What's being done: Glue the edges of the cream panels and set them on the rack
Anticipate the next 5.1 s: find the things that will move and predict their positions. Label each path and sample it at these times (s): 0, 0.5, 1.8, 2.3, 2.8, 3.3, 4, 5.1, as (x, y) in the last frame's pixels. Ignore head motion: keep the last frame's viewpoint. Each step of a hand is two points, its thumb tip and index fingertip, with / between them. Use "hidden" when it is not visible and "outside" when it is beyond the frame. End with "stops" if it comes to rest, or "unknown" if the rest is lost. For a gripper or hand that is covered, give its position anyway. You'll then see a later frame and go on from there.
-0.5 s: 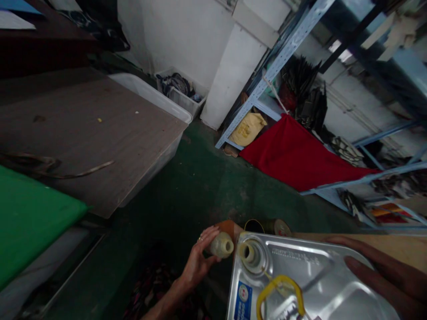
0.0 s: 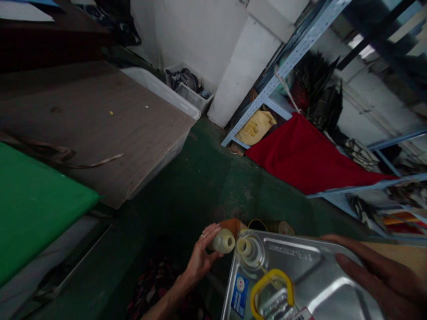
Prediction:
translucent plastic glue bottle: (223, 241) (219, 241) (216, 240) (214, 240) stops
metal glue can with yellow handle: (298, 283) (287, 277) (269, 274) (263, 272) (261, 271) (258, 271) (256, 271) (254, 270)
left hand: (226, 254)/(223, 228) (222, 253)/(219, 229) (216, 253)/(214, 230) (215, 252)/(212, 229) stops
right hand: (340, 261)/(323, 236) (325, 252)/(316, 236) (294, 248)/(288, 234) (290, 242)/(286, 228) (284, 242)/(281, 228) (279, 240)/(278, 227) (277, 243)/(276, 229) (277, 242)/(275, 230)

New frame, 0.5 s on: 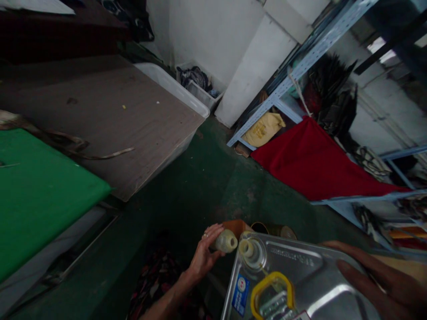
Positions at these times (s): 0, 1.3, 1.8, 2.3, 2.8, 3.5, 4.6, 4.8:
translucent plastic glue bottle: (225, 241) (221, 240) (219, 240) stops
metal glue can with yellow handle: (297, 284) (278, 279) (272, 277) (269, 275) (266, 275) stops
left hand: (228, 254)/(225, 229) (221, 253)/(220, 230) (219, 252)/(218, 229) stops
right hand: (339, 262)/(329, 245) (306, 255)/(299, 240) (303, 248)/(297, 234) (296, 248)/(291, 234) (291, 245)/(288, 232) stops

